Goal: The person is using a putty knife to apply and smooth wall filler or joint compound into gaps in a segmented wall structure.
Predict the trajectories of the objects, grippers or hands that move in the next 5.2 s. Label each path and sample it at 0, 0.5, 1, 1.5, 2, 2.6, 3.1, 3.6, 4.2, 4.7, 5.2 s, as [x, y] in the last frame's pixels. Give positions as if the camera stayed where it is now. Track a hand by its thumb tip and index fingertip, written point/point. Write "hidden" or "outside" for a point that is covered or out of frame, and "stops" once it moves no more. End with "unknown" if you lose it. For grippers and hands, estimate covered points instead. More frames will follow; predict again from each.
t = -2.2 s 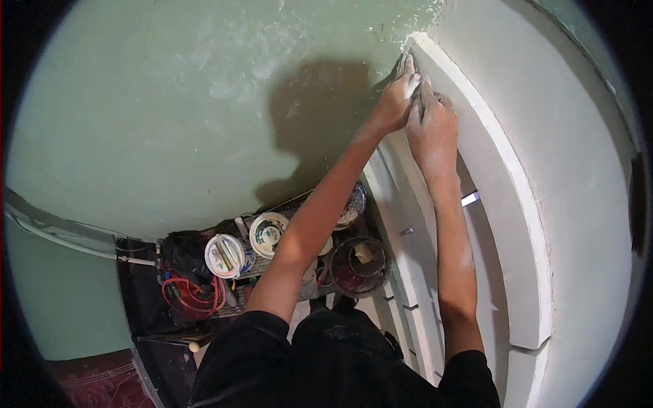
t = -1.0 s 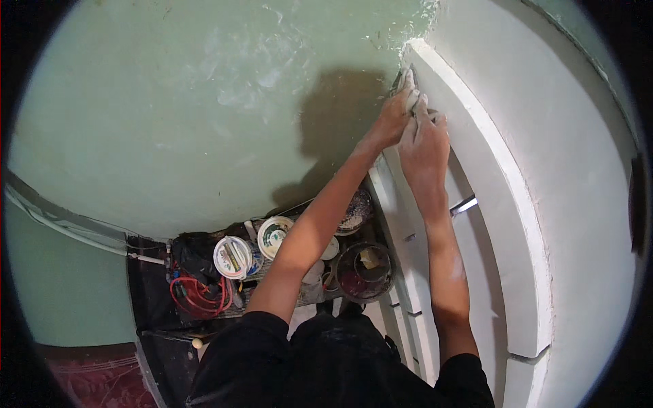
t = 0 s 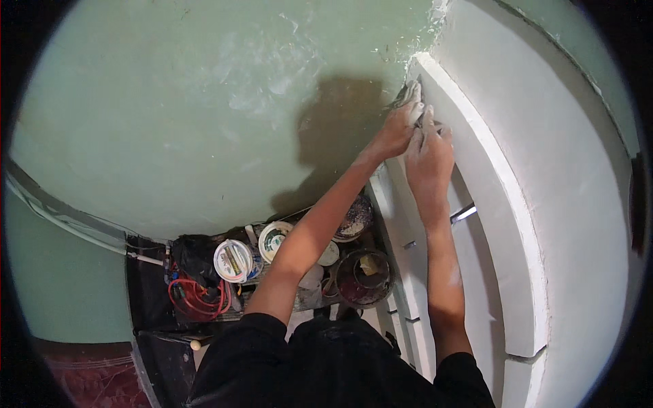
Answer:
metal putty knife: [422, 112] [420, 106] [418, 97] [420, 91] [392, 221] [384, 282] [377, 284] [373, 295] [370, 297] [369, 295] [365, 301]
folded white sandpaper: [416, 112] [414, 107] [412, 94] [415, 87] [381, 78] [411, 83] [408, 72] [407, 69] [408, 69] [416, 87] [406, 83]
left hand: [420, 109]/[413, 89] [419, 101]/[414, 84] [420, 95]/[418, 91] [425, 95]/[421, 86] [383, 81]/[377, 72] [408, 81]/[404, 82] [409, 72]/[405, 72] [405, 72]/[402, 70] [406, 69]/[404, 68] [417, 93]/[417, 94] [407, 86]/[407, 86]
right hand: [417, 131]/[426, 108] [417, 123]/[426, 100] [416, 109]/[423, 90] [417, 105]/[420, 96] [397, 254]/[403, 234] [389, 301]/[392, 281] [382, 302]/[384, 284] [379, 312]/[381, 295] [378, 313]/[379, 296] [376, 311]/[377, 294] [372, 313]/[372, 296]

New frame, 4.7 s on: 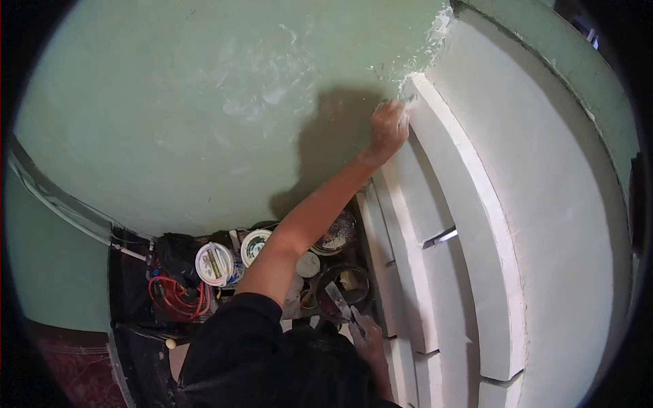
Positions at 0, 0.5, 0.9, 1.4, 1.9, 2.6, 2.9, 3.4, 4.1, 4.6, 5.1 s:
metal putty knife: [345, 309] [341, 314] [341, 319] [353, 313] [355, 323] [355, 325] [353, 325] [348, 323] [349, 332] [352, 332] [352, 337]
folded white sandpaper: [406, 105] [396, 101] [437, 146] [445, 176] [465, 195] [399, 104] [409, 111] [452, 175] [481, 263] [438, 149] [477, 287]
left hand: [406, 111]/[406, 112] [397, 103]/[397, 104] [427, 135]/[424, 136] [446, 176]/[444, 170] [458, 193]/[458, 174] [418, 125]/[418, 120] [412, 112]/[409, 109] [454, 182]/[454, 174] [475, 257]/[482, 256] [439, 145]/[433, 146] [473, 285]/[475, 288]
right hand: [351, 325]/[352, 309] [347, 327]/[348, 310] [347, 330]/[348, 314] [357, 331]/[361, 316] [358, 338]/[362, 323] [358, 341]/[362, 327] [358, 339]/[361, 327] [352, 337]/[356, 322] [346, 338]/[350, 323] [355, 346]/[359, 331] [355, 353]/[361, 337]

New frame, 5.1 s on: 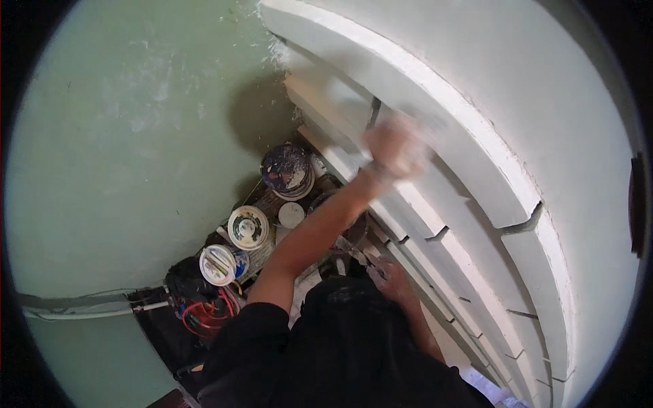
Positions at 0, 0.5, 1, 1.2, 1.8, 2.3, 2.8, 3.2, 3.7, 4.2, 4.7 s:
metal putty knife: [360, 257] [374, 251] [439, 233] [467, 221] [463, 211] [444, 188] [460, 213] [456, 208] [444, 209] [447, 197] [450, 196]
folded white sandpaper: [426, 133] [421, 171] [358, 189] [424, 234] [452, 224] [437, 198] [451, 223] [447, 218] [439, 220] [440, 207] [443, 209]
left hand: [420, 133]/[425, 136] [419, 171]/[426, 163] [377, 199]/[367, 195] [426, 230]/[430, 184] [453, 221]/[448, 168] [442, 197]/[424, 146] [450, 223]/[446, 173] [446, 216]/[439, 167] [438, 216]/[432, 166] [437, 208]/[432, 156] [439, 206]/[434, 154]
right hand: [371, 271]/[369, 253] [380, 268]/[379, 249] [449, 267]/[452, 232] [471, 260]/[479, 222] [466, 246]/[472, 212] [449, 227]/[454, 191] [461, 250]/[468, 216] [454, 251]/[463, 213] [447, 244]/[454, 214] [447, 236]/[454, 205] [448, 235]/[456, 206]

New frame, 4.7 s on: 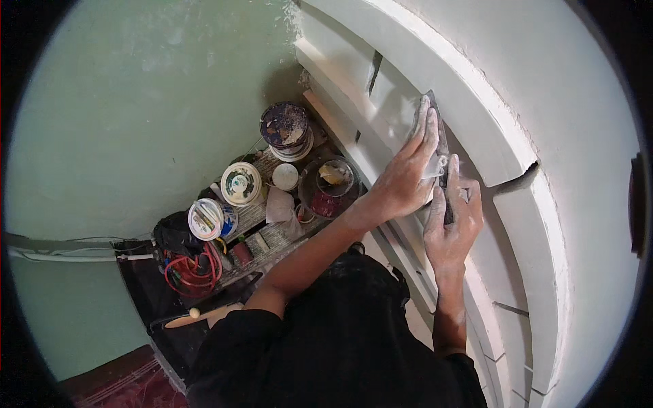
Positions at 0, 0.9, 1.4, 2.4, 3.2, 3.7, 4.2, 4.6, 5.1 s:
metal putty knife: [444, 153] [443, 149] [428, 136] [445, 154] [447, 152] [412, 176] [397, 230] [384, 229] [387, 247]
folded white sandpaper: [436, 166] [437, 160] [438, 164] [440, 171] [437, 166] [340, 98] [392, 69] [416, 99] [400, 73]
right hand: [439, 194]/[449, 161] [445, 187]/[455, 156] [427, 172]/[434, 142] [440, 193]/[450, 164] [442, 188]/[452, 159] [416, 208]/[424, 182] [400, 255]/[408, 236] [382, 256]/[392, 238] [382, 268]/[394, 252]

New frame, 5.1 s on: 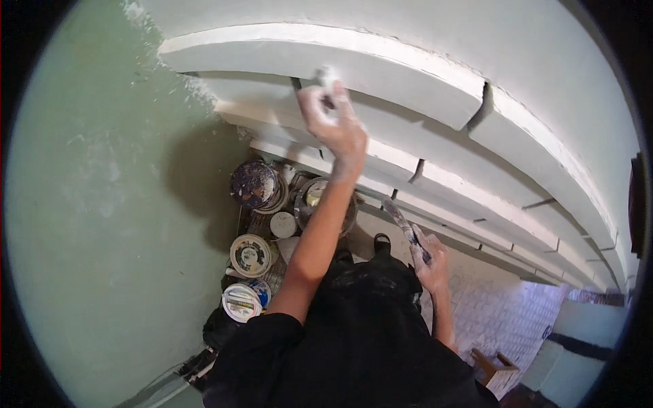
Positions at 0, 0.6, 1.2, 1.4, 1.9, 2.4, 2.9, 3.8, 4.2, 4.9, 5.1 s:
metal putty knife: [407, 230] [423, 245] [419, 208] [421, 205] [407, 149] [410, 113] [418, 113] [408, 115] [415, 109] [405, 219] [432, 255]
folded white sandpaper: [328, 84] [342, 189] [390, 216] [389, 217] [360, 160] [370, 113] [384, 110] [371, 117] [378, 109] [371, 185] [436, 118]
left hand: [341, 86]/[336, 98] [356, 183]/[357, 188] [404, 217]/[402, 204] [402, 217]/[402, 201] [382, 174]/[386, 142] [388, 118]/[379, 99] [399, 115]/[387, 97] [389, 121]/[379, 102] [383, 112]/[383, 88] [370, 198]/[364, 169] [436, 140]/[443, 94]
right hand: [415, 249]/[416, 230] [420, 259]/[416, 256] [401, 224]/[407, 212] [409, 220]/[413, 209] [427, 145]/[413, 150] [436, 119]/[413, 125] [442, 118]/[419, 122] [445, 120]/[418, 123] [446, 115]/[423, 114] [417, 213]/[398, 209] [446, 247]/[435, 240]

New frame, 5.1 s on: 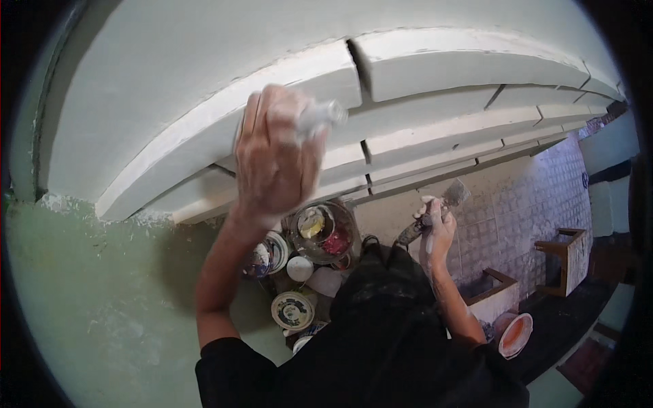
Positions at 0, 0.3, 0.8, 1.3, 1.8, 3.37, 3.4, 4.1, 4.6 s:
metal putty knife: [428, 216] [448, 229] [450, 228] [450, 229] [439, 224] [471, 82] [470, 83] [473, 86] [468, 92]
folded white sandpaper: [320, 117] [343, 87] [341, 97] [328, 115] [344, 165] [491, 117] [489, 118] [491, 125] [489, 133]
left hand: [337, 134]/[308, 91] [329, 95]/[334, 84] [329, 118]/[338, 112] [312, 136]/[334, 124] [342, 172]/[347, 161] [476, 119]/[459, 84] [474, 120]/[458, 84] [477, 125]/[464, 88] [476, 128]/[462, 95]
right hand: [435, 200]/[422, 201] [456, 211]/[445, 211] [456, 211]/[445, 213] [460, 210]/[447, 210] [441, 210]/[432, 200] [495, 102]/[476, 79] [493, 103]/[474, 80] [506, 116]/[485, 87] [505, 124]/[483, 94]

